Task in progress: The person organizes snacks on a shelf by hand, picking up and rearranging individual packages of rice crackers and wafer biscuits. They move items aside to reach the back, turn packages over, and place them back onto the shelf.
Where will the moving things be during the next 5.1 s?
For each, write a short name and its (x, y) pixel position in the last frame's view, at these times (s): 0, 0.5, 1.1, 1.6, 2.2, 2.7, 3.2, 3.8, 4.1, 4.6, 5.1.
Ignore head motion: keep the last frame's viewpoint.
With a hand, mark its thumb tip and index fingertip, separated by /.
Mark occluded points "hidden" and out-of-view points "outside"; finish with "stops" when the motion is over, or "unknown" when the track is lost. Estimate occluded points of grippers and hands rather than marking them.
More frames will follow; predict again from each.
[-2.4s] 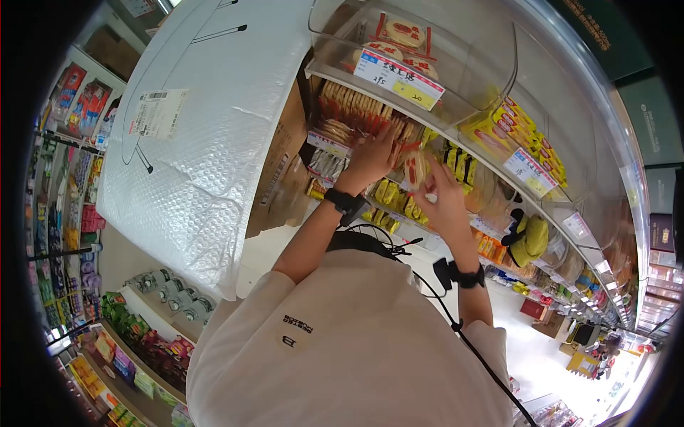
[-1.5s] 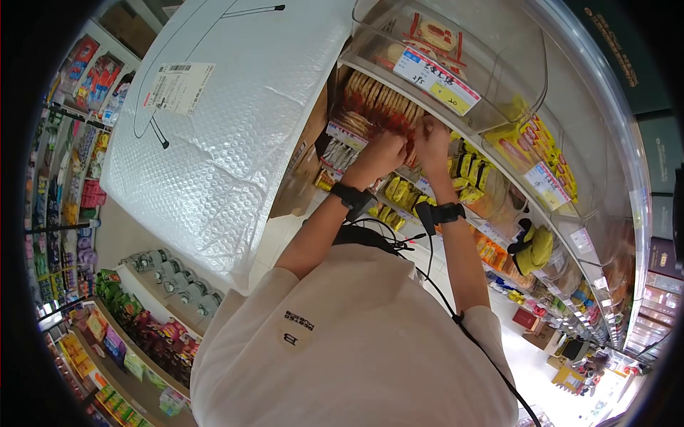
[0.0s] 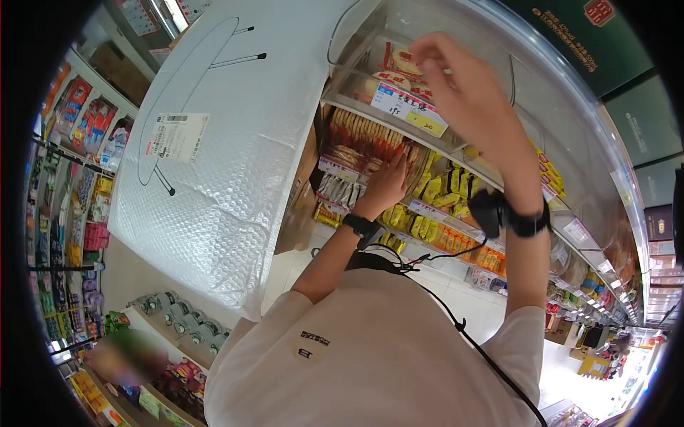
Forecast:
round rice cracker packet with red trim: (382, 84) (382, 80) (445, 66) (429, 185) (407, 152) hidden hidden hidden hidden hidden hidden
round rice cracker packet with red trim: (421, 93) (421, 93) (421, 93) (421, 93) (421, 93) (421, 93) (421, 90) (422, 86) (424, 80) (415, 250) (425, 174)
right hand: (426, 66)/(417, 55) (382, 70)/(383, 90) (462, 117)/(459, 96) (431, 209)/(435, 180) (404, 149)/(411, 141) (404, 152)/(407, 141) (445, 124)/(421, 109) (425, 98)/(420, 79) (429, 86)/(421, 61) (431, 253)/(423, 232) (432, 172)/(434, 158)

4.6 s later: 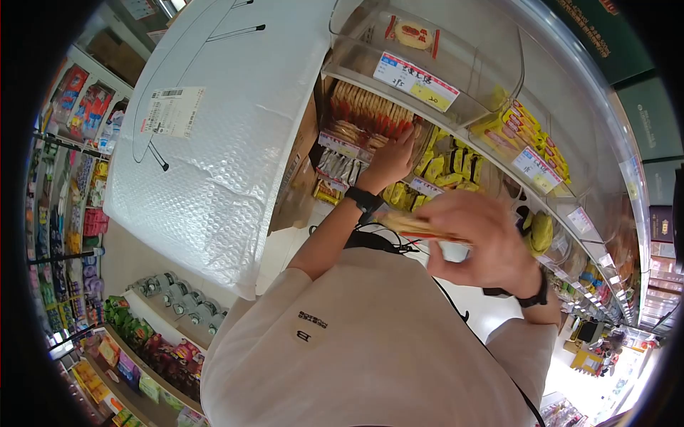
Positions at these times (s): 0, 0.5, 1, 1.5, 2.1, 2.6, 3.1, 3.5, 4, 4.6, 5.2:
round rice cracker packet with red trim: (417, 226) (428, 150) (420, 132) (416, 127) (419, 130) (421, 131) (416, 130) hidden hidden hidden hidden
round rice cracker packet with red trim: (413, 35) (413, 35) (413, 35) (413, 35) (413, 35) (413, 35) (413, 35) (413, 35) (413, 35) (405, 31) (404, 6)
left hand: (408, 159)/(413, 132) (407, 157)/(416, 129) (408, 155)/(413, 141) (412, 158)/(418, 143) (410, 162)/(415, 147) (405, 157)/(407, 150) (411, 158)/(417, 141) stops
right hand: (434, 231)/(427, 207) (436, 149)/(438, 134) (423, 116)/(426, 110) (419, 109)/(421, 108) (424, 115)/(427, 109) (432, 123)/(435, 124) (415, 109)/(422, 106) (423, 165)/(420, 148) (439, 40)/(427, 29) (431, 48)/(400, 44) (456, 48)/(413, 21)

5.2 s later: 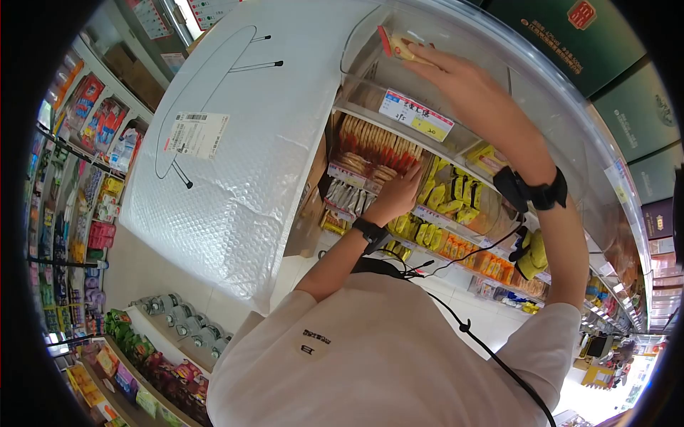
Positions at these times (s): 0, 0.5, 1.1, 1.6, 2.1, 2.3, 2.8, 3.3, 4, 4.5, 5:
round rice cracker packet with red trim: (404, 48) (476, 96) (418, 216) (434, 168) (424, 162) (423, 163) (425, 168) hidden hidden hidden hidden
left hand: (411, 192)/(419, 169) (411, 193)/(420, 169) (412, 196)/(418, 170) (411, 194)/(418, 173) (414, 184)/(415, 181) (412, 188)/(414, 180) (409, 195)/(412, 185) (400, 208)/(406, 200) (348, 273)/(352, 262) (309, 279)/(313, 269) (308, 272)/(312, 264)
right hand: (449, 84)/(412, 61) (501, 112)/(499, 95) (430, 226)/(434, 212) (438, 173)/(449, 165) (424, 150)/(436, 150) (421, 155)/(430, 150) (418, 160)/(434, 158) (421, 169)/(432, 147) (418, 165)/(429, 143) (411, 188)/(420, 167) (395, 186)/(404, 161)

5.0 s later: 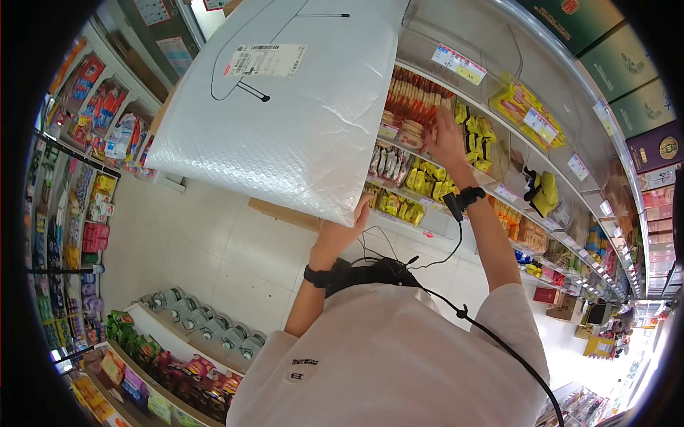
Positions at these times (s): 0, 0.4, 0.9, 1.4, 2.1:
handwritten price tag: (458, 64) (458, 64) (458, 64) (464, 63) (466, 84)
left hand: (363, 205)/(367, 196) (376, 196)/(381, 189) (398, 186)/(400, 180) (391, 188)/(393, 183) (384, 187)/(386, 180)
right hand: (430, 130)/(437, 109) (470, 100)/(443, 98) (486, 63)/(450, 71) (486, 62)/(456, 66) (495, 84)/(460, 86)

